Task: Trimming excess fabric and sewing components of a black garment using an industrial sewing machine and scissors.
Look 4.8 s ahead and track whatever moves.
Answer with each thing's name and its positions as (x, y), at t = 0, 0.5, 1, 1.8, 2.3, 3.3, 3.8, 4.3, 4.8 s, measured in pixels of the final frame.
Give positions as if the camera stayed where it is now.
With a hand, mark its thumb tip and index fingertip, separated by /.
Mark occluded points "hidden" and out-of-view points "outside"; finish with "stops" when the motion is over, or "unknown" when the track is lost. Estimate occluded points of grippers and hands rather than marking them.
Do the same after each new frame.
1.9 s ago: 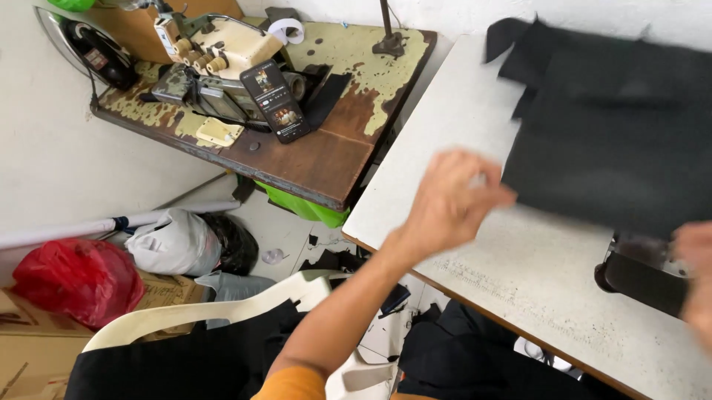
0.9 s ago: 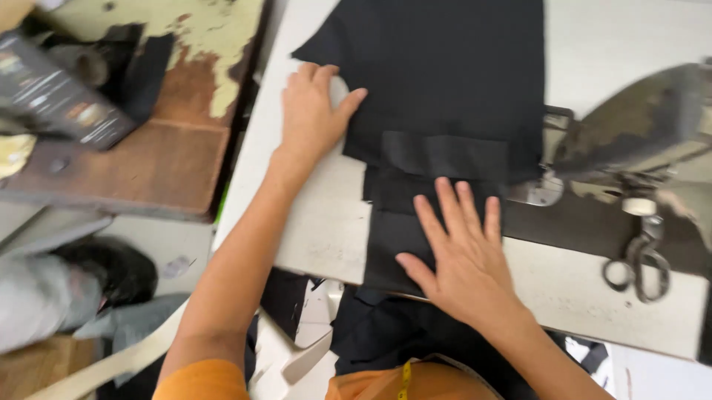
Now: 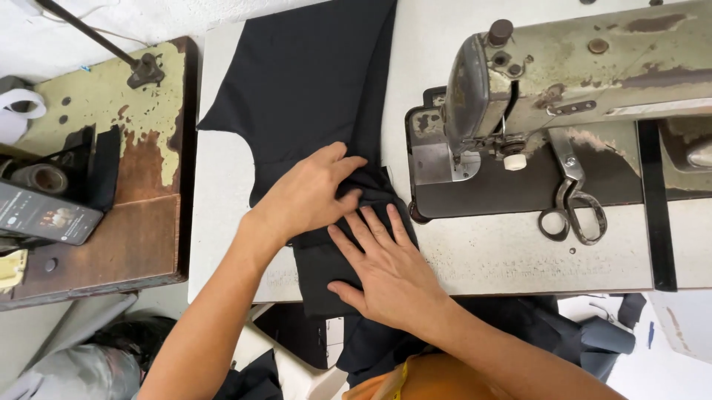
black garment panel with pocket: (323, 144) (324, 141) (327, 138) (326, 140) (325, 138) (332, 145) (380, 153) (380, 158) (382, 163)
left hand: (353, 190)/(363, 158) (359, 175)/(368, 176) (386, 176)/(358, 154) (351, 170)/(333, 193) (372, 175)/(366, 179) (375, 162)/(374, 166) (441, 173)/(439, 174) (442, 184)/(440, 184) (448, 197)/(439, 198)
right hand: (329, 285)/(332, 227) (329, 285)/(335, 227) (332, 283)/(335, 225) (332, 281)/(335, 225) (331, 282)/(335, 226) (358, 294)/(357, 257) (415, 316)/(410, 275) (447, 304)/(447, 273) (464, 167)/(466, 168)

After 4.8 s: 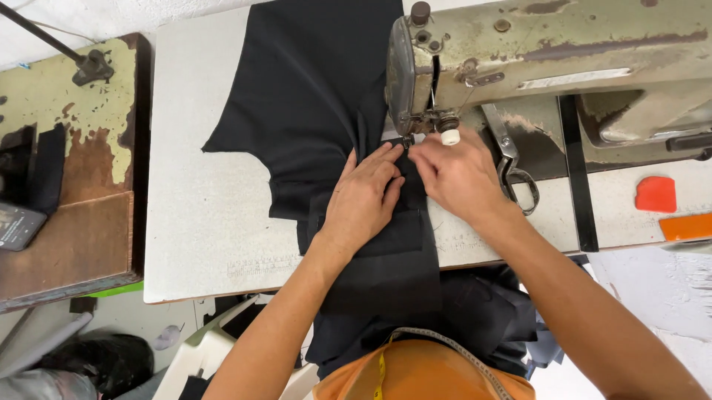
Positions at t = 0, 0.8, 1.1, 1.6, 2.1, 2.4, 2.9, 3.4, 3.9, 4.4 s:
black garment panel with pocket: (339, 150) (311, 163) (319, 168) (331, 144) (332, 159) (341, 175) (352, 183) (351, 185) (347, 186) (344, 164)
left hand: (402, 180)/(395, 181) (354, 150)/(355, 151) (370, 178)/(370, 178) (388, 149)/(388, 149) (392, 169)/(390, 173) (395, 170)/(399, 163) (395, 166)/(395, 167) (395, 162)/(392, 166) (395, 163)/(393, 167) (389, 163)/(386, 166)
right hand: (416, 151)/(418, 153) (397, 312)/(386, 291) (401, 301)/(392, 312) (418, 275)/(451, 299) (427, 304)/(417, 319) (414, 335)/(407, 311) (425, 303)/(415, 313) (442, 297)/(418, 320) (419, 301)/(411, 317) (420, 304)/(409, 322)

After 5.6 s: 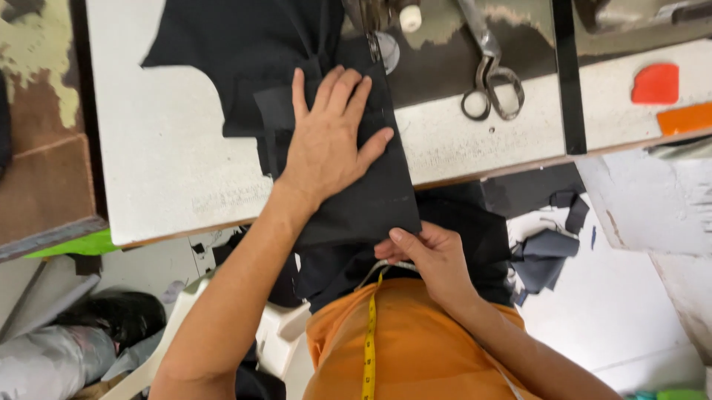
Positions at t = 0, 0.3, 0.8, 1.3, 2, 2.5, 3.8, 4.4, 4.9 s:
black garment panel with pocket: (300, 83) (304, 97) (307, 100) (304, 110) (289, 68) (288, 67) (288, 51) stops
left hand: (391, 130)/(368, 80) (393, 128)/(368, 79) (392, 129)/(367, 82) (393, 130)/(367, 83) (386, 128)/(361, 76) (384, 121)/(361, 70) (380, 108)/(360, 50) stops
right hand: (393, 232)/(384, 242) (388, 240)/(384, 239) (398, 229)/(389, 243) (401, 223)/(397, 239) (398, 223)/(390, 245) (397, 221)/(396, 242) (389, 78)/(383, 41) (388, 44)/(391, 50) (408, 44)/(441, 59)

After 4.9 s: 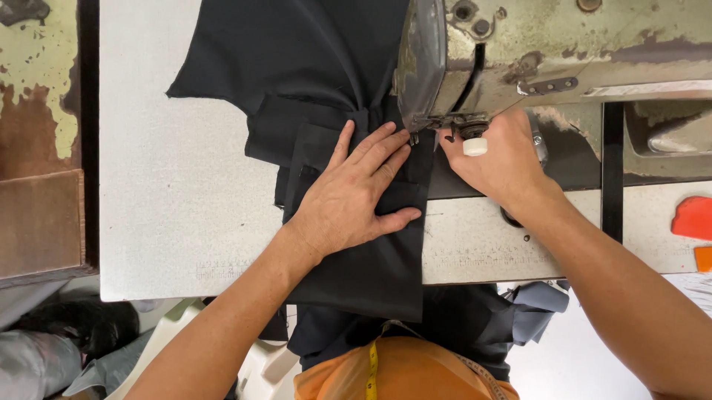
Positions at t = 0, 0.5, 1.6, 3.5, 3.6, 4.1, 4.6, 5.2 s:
black garment panel with pocket: (332, 139) (328, 133) (337, 130) (325, 82) (326, 80) (324, 107) (325, 85) (331, 65)
left hand: (418, 212)/(407, 146) (416, 207)/(404, 141) (404, 223)/(411, 190) (400, 200)/(404, 137) (400, 202)/(403, 135) (419, 223)/(403, 163) (419, 230)/(403, 150) (407, 178)/(391, 104)

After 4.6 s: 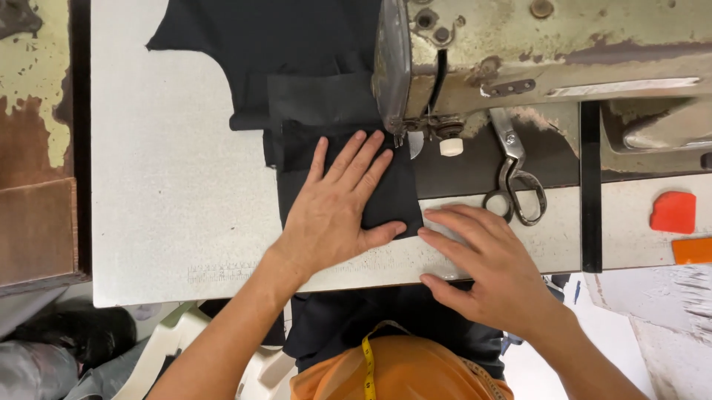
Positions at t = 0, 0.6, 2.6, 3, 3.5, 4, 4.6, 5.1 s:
black garment panel with pocket: (311, 89) (318, 70) (191, 51) (235, 250) (330, 329) (362, 306) (361, 281) (349, 285)
left hand: (407, 227)/(389, 150) (394, 177)/(378, 106) (286, 94)/(256, 49) (341, 205)/(327, 193) (389, 252)/(368, 193) (407, 224)/(398, 180) (369, 126)/(364, 133) (400, 203)/(390, 155)
right hand: (419, 274)/(421, 234) (642, 192)/(687, 158) unknown

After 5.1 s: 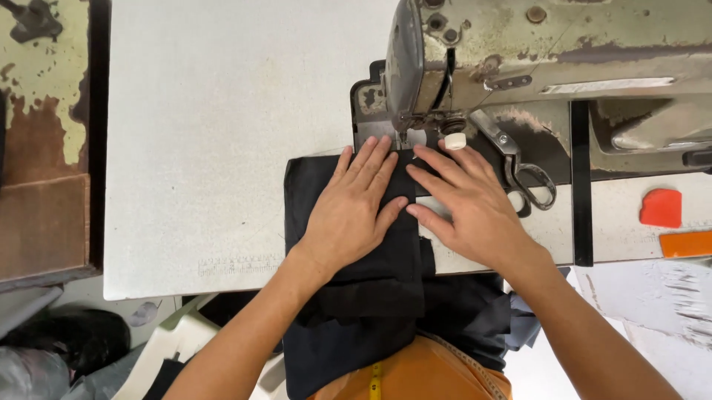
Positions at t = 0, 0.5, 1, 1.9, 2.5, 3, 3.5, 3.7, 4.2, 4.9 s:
black garment panel with pocket: (356, 278) (352, 274) (353, 270) (356, 264) (360, 268) (364, 269) (363, 275) (364, 279) (365, 279) (373, 266)
left hand: (405, 199)/(396, 154) (408, 192)/(394, 141) (409, 191)/(395, 139) (411, 185)/(395, 134) (390, 142)/(389, 132) (380, 158)/(380, 164) (360, 170)/(371, 165) (373, 194)/(397, 188) (363, 196)/(364, 155) (414, 214)/(390, 155)
right hand: (409, 209)/(406, 168) (411, 199)/(406, 163) (420, 200)/(418, 157) (643, 174)/(665, 148) (619, 201)/(639, 173) (611, 227)/(625, 201) (528, 295)/(521, 280) (517, 291)/(505, 277) (464, 302)/(456, 278) (411, 325)/(439, 353)

